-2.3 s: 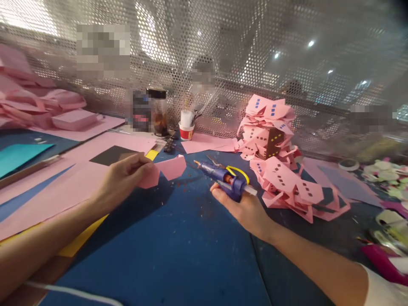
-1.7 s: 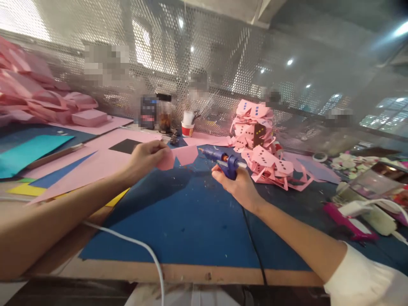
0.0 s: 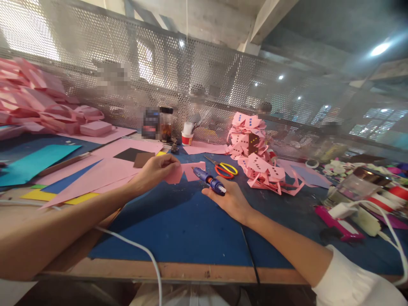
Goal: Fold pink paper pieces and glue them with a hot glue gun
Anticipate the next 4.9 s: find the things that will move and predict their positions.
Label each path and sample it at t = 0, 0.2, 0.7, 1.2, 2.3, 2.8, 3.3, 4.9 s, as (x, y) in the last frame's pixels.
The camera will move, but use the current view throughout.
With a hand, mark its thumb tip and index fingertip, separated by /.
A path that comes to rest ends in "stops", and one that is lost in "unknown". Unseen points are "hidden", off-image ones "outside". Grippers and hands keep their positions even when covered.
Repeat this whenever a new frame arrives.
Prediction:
blue hot glue gun: (211, 181) (211, 181) (211, 182) (211, 181) (223, 168) (223, 180) (221, 181) (223, 174)
notched pink paper piece: (184, 172) (185, 172) (185, 172) (185, 172) (176, 162) (171, 158) (172, 159) hidden
left hand: (181, 165)/(180, 168) (180, 165)/(180, 168) (182, 165)/(180, 168) (181, 165)/(180, 168) (173, 158)/(172, 160) (167, 156)/(167, 158) (168, 156)/(168, 159) unknown
right hand: (204, 191)/(215, 193) (204, 190)/(215, 193) (204, 191)/(215, 193) (205, 191)/(216, 194) (213, 178)/(217, 181) (218, 192)/(222, 193) (217, 192)/(222, 194) (217, 185)/(220, 188)

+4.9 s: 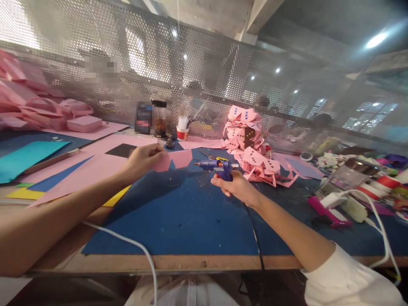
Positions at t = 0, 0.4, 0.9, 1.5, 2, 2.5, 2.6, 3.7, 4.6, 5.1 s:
blue hot glue gun: (218, 167) (214, 170) (212, 173) (212, 173) (211, 175) stops
right hand: (213, 179)/(216, 182) (208, 181)/(212, 185) (206, 185)/(211, 187) (207, 185)/(210, 187) (206, 187)/(210, 189) (206, 186)/(210, 189) (206, 187)/(210, 189) (206, 188)/(216, 191) stops

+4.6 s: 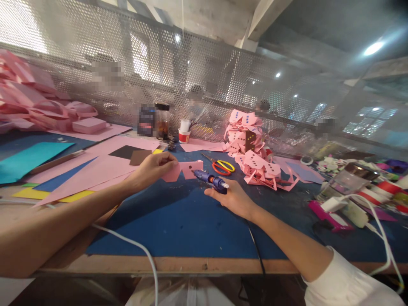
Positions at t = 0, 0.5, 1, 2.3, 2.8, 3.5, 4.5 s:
blue hot glue gun: (212, 180) (212, 180) (212, 180) (229, 183) (230, 177) (218, 173) (217, 173)
right hand: (207, 191)/(217, 194) (207, 190)/(218, 193) (208, 190)/(219, 194) (227, 194)/(234, 199) (227, 190)/(232, 197) (213, 185)/(219, 192) (212, 185)/(220, 194)

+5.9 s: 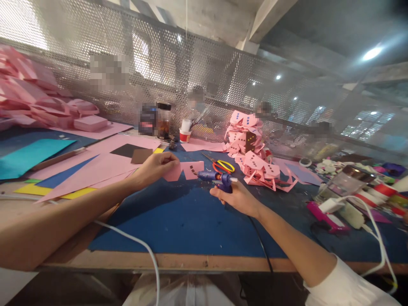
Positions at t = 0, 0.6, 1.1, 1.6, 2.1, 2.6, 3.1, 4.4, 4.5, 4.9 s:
blue hot glue gun: (217, 178) (216, 181) (216, 181) (216, 181) (216, 181) (216, 181) (216, 181) (233, 166) (231, 168) (226, 176)
notched pink paper piece: (184, 170) (183, 170) (183, 170) (183, 170) (183, 170) (183, 170) (183, 170) (178, 161) (177, 160) (173, 156)
right hand: (212, 190)/(220, 197) (212, 191)/(217, 195) (211, 192)/(217, 195) (211, 192)/(217, 195) (212, 192)/(218, 197) (212, 192)/(220, 197) (212, 193)/(220, 197) (227, 173)/(228, 181) (225, 174)/(228, 182) (220, 183)/(226, 190)

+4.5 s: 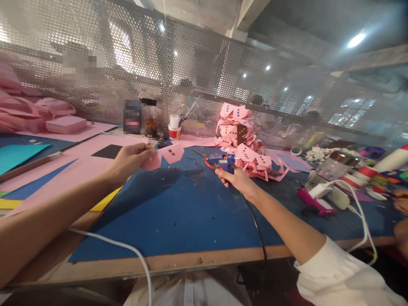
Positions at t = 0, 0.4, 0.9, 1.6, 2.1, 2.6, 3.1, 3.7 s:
blue hot glue gun: (222, 162) (218, 171) (217, 171) (216, 166) (209, 174) (207, 178) stops
notched pink paper piece: (167, 159) (161, 155) (163, 156) (165, 159) (172, 165) stops
right hand: (217, 169)/(220, 177) (213, 178)/(219, 185) (212, 179)/(218, 185) (212, 177)/(217, 185) (205, 187)/(211, 193) (203, 189)/(214, 191) stops

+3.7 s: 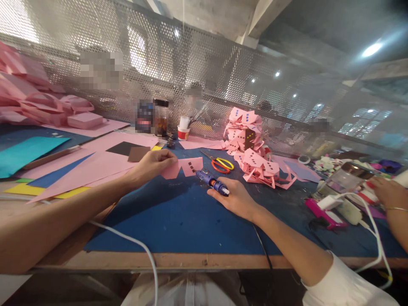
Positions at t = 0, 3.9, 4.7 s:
blue hot glue gun: (214, 182) (240, 162) (238, 162)
notched pink paper piece: (182, 167) (205, 174) (198, 170)
left hand: (177, 159)/(177, 163) (199, 187)/(195, 185) (185, 168)/(182, 172)
right hand: (209, 192)/(218, 193) (228, 171)/(228, 173) (226, 170)/(226, 175)

